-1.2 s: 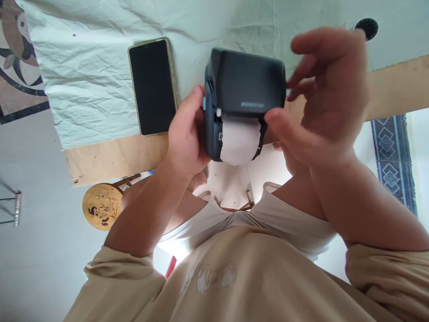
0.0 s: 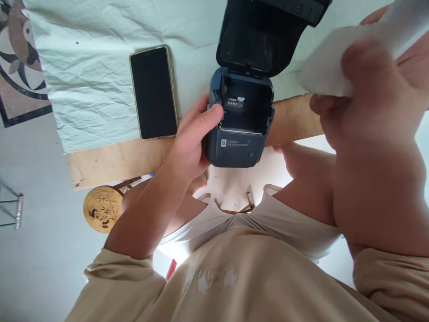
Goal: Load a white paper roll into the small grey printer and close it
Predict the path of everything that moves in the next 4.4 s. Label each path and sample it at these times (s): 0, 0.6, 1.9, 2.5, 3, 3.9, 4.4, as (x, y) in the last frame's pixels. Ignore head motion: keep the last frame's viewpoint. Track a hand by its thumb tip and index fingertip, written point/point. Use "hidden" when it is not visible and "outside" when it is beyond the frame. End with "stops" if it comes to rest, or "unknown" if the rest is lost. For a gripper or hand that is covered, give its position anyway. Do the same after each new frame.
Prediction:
small grey printer: (243, 106) (242, 107) (238, 113) (238, 99) (247, 103) (240, 119) (237, 119)
white paper roll with narrow core: (265, 104) (291, 79) stops
white paper roll with wide black core: (342, 50) (342, 50) (262, 93) (241, 124) (247, 132) (234, 161) (233, 157)
left hand: (217, 102)/(235, 97) (216, 109)/(238, 103) (220, 102)/(236, 99) (223, 112)/(224, 79) (242, 140)/(224, 76) (224, 114)/(232, 113) (220, 113)/(228, 113)

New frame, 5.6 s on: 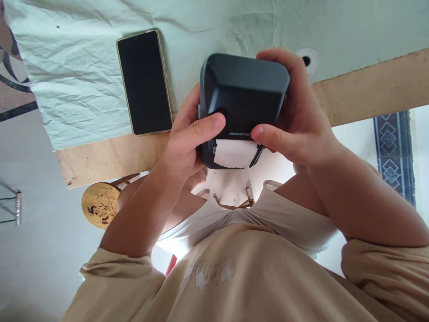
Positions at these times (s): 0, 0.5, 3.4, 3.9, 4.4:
small grey printer: (241, 109) (239, 101) (236, 95) (237, 100) (238, 104)
white paper roll with narrow core: (307, 63) (307, 63) (307, 63) (284, 73) (258, 84)
white paper roll with wide black core: (235, 153) (238, 143) (355, 26) stops
left hand: (224, 106)/(231, 89) (194, 78)/(236, 84) (203, 81)/(229, 88) unknown
right hand: (251, 136)/(256, 60) (253, 130)/(269, 37) (300, 84)/(311, 23) unknown

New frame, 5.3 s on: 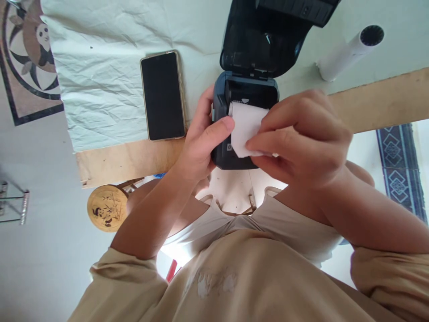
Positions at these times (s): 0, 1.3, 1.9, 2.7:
small grey printer: (246, 100) (254, 107) (248, 115) (247, 117)
white paper roll with narrow core: (248, 125) (252, 133) (250, 153) (242, 156)
left hand: (233, 114)/(233, 88) (249, 149)/(230, 76) (250, 143)/(228, 78) (223, 97)/(239, 85)

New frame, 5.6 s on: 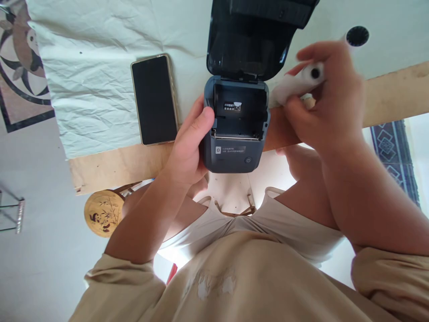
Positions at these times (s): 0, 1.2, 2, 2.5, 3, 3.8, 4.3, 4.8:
small grey printer: (237, 111) (240, 112) (236, 107) (237, 107) (237, 114) (235, 124) (232, 121) (233, 119)
white paper roll with wide black core: (353, 39) (295, 99) (239, 131) (238, 135) (237, 144) (233, 162) (231, 153) (230, 154)
left hand: (210, 104)/(233, 102) (214, 105)/(233, 103) (226, 125)/(221, 87) (242, 142)/(208, 71) (234, 135)/(211, 81) (228, 128)/(223, 97) (199, 99)/(231, 99) (197, 104)/(216, 115)
right hand: (291, 107)/(289, 60) (270, 121)/(293, 27) (247, 147)/(253, 152) (254, 143)/(252, 125) (266, 124)/(260, 103) (247, 143)/(250, 77) (250, 135)/(260, 66) (248, 142)/(264, 70)

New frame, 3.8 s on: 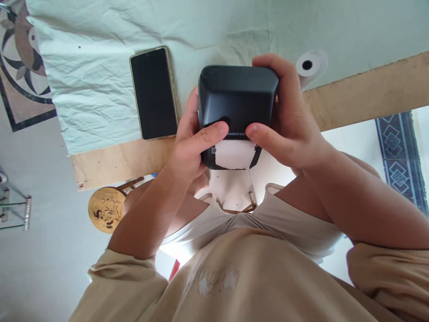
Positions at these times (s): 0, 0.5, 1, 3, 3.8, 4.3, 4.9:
small grey printer: (237, 115) (233, 111) (234, 109) (244, 101) (243, 106) stops
white paper roll with narrow core: (309, 69) (309, 69) (309, 69) (309, 69) (317, 56) (285, 77) (242, 104)
white paper roll with wide black core: (235, 154) (232, 144) (231, 146) (365, 40) (382, 22) stops
left hand: (229, 117)/(224, 86) (199, 87)/(232, 88) (196, 94)/(217, 106) (222, 96)/(247, 94) (218, 100)/(236, 94) (221, 101)/(239, 92) (221, 102)/(237, 83)
right hand: (248, 134)/(252, 64) (252, 126)/(262, 51) (250, 132)/(266, 55) (338, 67)/(378, 2) (296, 86)/outside unknown

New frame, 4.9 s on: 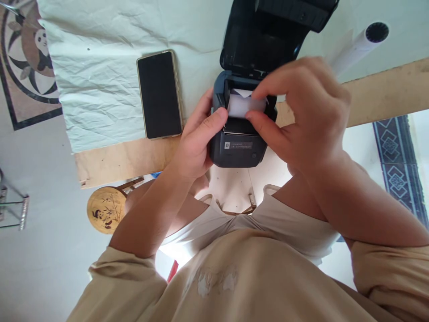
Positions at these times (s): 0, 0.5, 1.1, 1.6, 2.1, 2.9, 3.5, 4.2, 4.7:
white paper roll with narrow core: (246, 104) (244, 114) (244, 126) (241, 124) (246, 130) (247, 134) (242, 146) (243, 150) (242, 154)
left hand: (225, 102)/(240, 85) (225, 100)/(241, 96) (245, 136)/(232, 85) (242, 136)/(229, 84) (244, 150)/(224, 75) (243, 153)/(222, 70) (246, 145)/(220, 70) (242, 156)/(221, 72) (228, 111)/(234, 87)
right hand: (258, 109)/(254, 105) (266, 118)/(255, 104) (265, 127)/(264, 121) (255, 139)/(250, 127) (311, 68)/outside (267, 125)/(279, 91) (256, 133)/(267, 97) (260, 124)/(262, 98) (256, 130)/(255, 78)

